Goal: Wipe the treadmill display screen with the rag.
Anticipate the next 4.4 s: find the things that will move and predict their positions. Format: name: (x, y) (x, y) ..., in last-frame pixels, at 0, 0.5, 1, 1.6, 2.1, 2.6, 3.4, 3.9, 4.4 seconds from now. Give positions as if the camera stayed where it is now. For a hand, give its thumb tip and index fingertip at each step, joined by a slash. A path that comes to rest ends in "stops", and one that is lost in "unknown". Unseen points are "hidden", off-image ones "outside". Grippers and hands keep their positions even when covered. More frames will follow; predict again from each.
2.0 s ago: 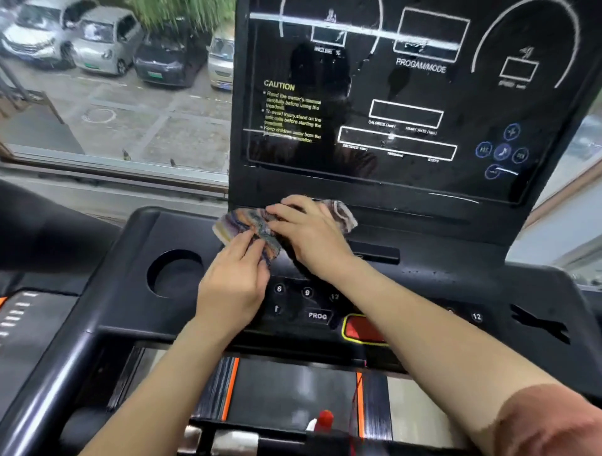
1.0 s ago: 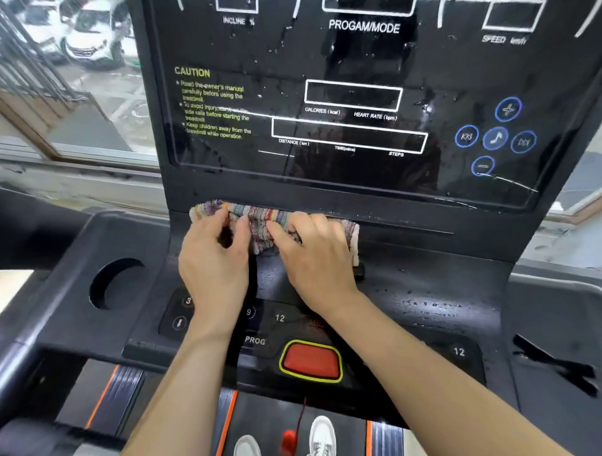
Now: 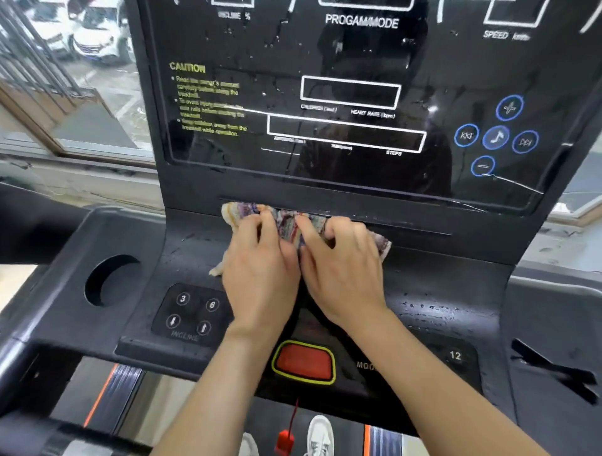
striped rag: (293, 226) (400, 244) (458, 246) (393, 242) (343, 238) (266, 233) (288, 211) (237, 184) (179, 210)
left hand: (274, 241)/(268, 225) (392, 267)/(381, 238) (443, 257)/(442, 229) (425, 248)/(435, 241) (256, 213)/(257, 208) (228, 221)/(228, 211) (262, 215)/(264, 199) (214, 221)/(221, 192) (111, 208)/(103, 169)
right hand: (307, 244)/(306, 214) (411, 263)/(410, 230) (454, 258)/(459, 227) (467, 249)/(451, 238) (271, 215)/(280, 215) (295, 221)/(285, 207) (320, 218)/(295, 191) (232, 227)/(223, 182) (181, 226)/(157, 191)

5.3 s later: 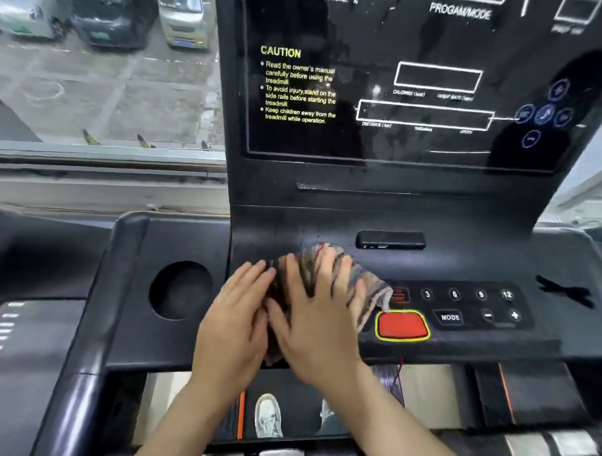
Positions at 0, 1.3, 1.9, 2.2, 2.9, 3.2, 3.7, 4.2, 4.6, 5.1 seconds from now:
striped rag: (325, 273) (474, 267) (494, 256) (518, 233) (526, 284) (527, 292) (566, 196) (600, 126) outside outside
left hand: (261, 302)/(271, 270) (410, 301)/(373, 270) (410, 303)/(375, 271) (469, 300)/(441, 266) (510, 268)/(501, 240) (523, 266)/(514, 247) (566, 199)/(568, 164) (591, 135)/(598, 96) outside outside
right hand: (276, 299)/(298, 263) (466, 281)/(454, 247) (484, 272)/(483, 232) (502, 233)/(533, 203) (527, 294)/(538, 258) (521, 300)/(529, 270) (540, 177)/(544, 169) (572, 115)/(570, 123) outside outside

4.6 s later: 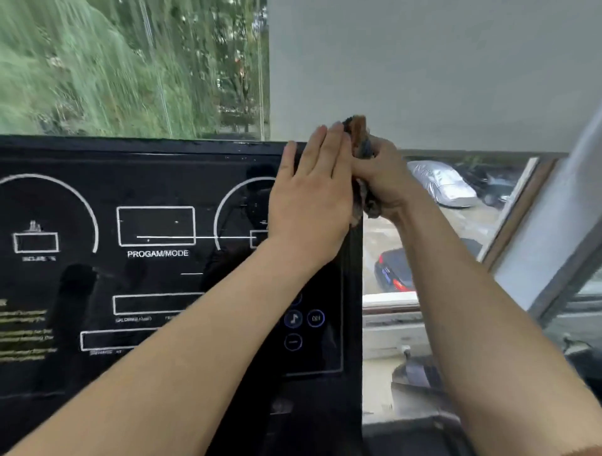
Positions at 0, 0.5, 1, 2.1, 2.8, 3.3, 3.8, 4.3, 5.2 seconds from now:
striped rag: (359, 165) (207, 149) (44, 155) outside outside outside outside outside outside
left hand: (342, 186)/(339, 131) (184, 162)/(171, 132) (10, 176)/(2, 131) outside outside outside outside outside outside
right hand: (327, 162)/(333, 161) (194, 167)/(214, 159) (19, 170)/(56, 161) outside outside outside outside outside outside

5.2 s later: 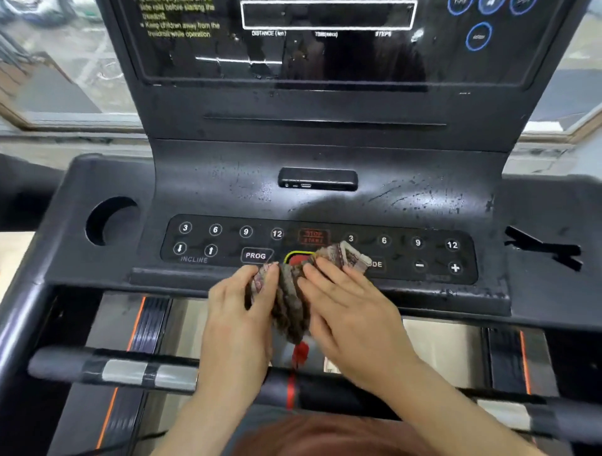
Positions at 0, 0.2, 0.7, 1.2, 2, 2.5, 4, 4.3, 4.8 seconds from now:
striped rag: (296, 282) (302, 273) (328, 274) (457, 286) (558, 267) (480, 207) (182, 243) (169, 222) (132, 262)
left hand: (267, 294)/(273, 275) (267, 283)/(280, 253) (292, 284)/(302, 243) (471, 304)/(465, 255) (563, 270)/(568, 237) (499, 208)/(493, 193) (187, 269)/(194, 236) (165, 237)/(167, 207) (126, 286)/(135, 253)
right hand: (314, 307)/(304, 281) (314, 260)/(313, 236) (351, 270)/(349, 241) (495, 321)/(494, 276) (579, 287)/(583, 257) (506, 211)/(506, 178) (201, 278)/(212, 239) (181, 233)/(186, 201) (158, 280)/(144, 255)

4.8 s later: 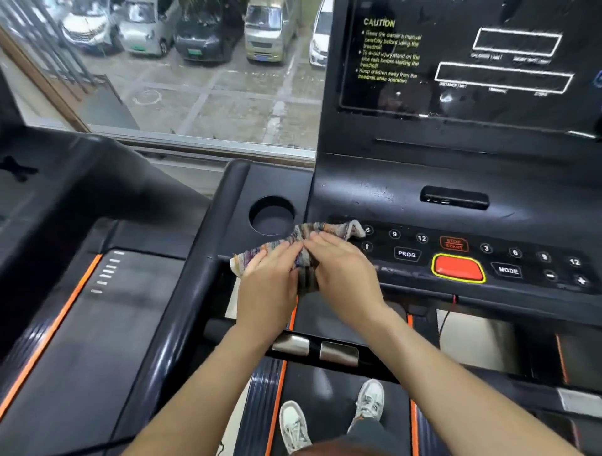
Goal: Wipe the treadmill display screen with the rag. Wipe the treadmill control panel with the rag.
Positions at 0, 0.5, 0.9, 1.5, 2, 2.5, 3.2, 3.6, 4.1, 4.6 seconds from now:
striped rag: (299, 249) (266, 326) outside outside hidden hidden outside outside outside outside
left hand: (291, 270)/(300, 242) (243, 317)/(244, 297) outside outside unknown
right hand: (325, 266)/(307, 245) (263, 277)/(264, 298) outside/(166, 451) outside unknown

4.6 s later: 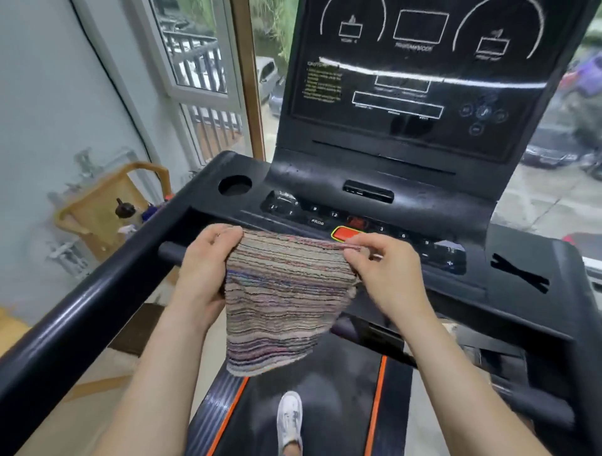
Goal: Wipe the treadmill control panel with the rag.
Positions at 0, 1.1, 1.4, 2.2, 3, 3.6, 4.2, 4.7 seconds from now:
striped rag: (285, 293) (254, 198) (261, 203) (260, 204) (284, 196) (286, 198) (293, 205) (275, 192)
left hand: (241, 228)/(244, 232) (261, 204)/(259, 197) (266, 202)/(264, 193) (276, 188)/(268, 175) (304, 181)/(295, 159) (310, 180)/(301, 165) (294, 175)/(289, 182) (276, 200)/(274, 186)
right hand: (347, 249)/(343, 242) (269, 211)/(278, 202) (282, 222)/(289, 211) (283, 204)/(289, 193) (315, 196)/(317, 172) (320, 205)/(320, 190) (308, 187)/(301, 191) (283, 193)/(287, 186)

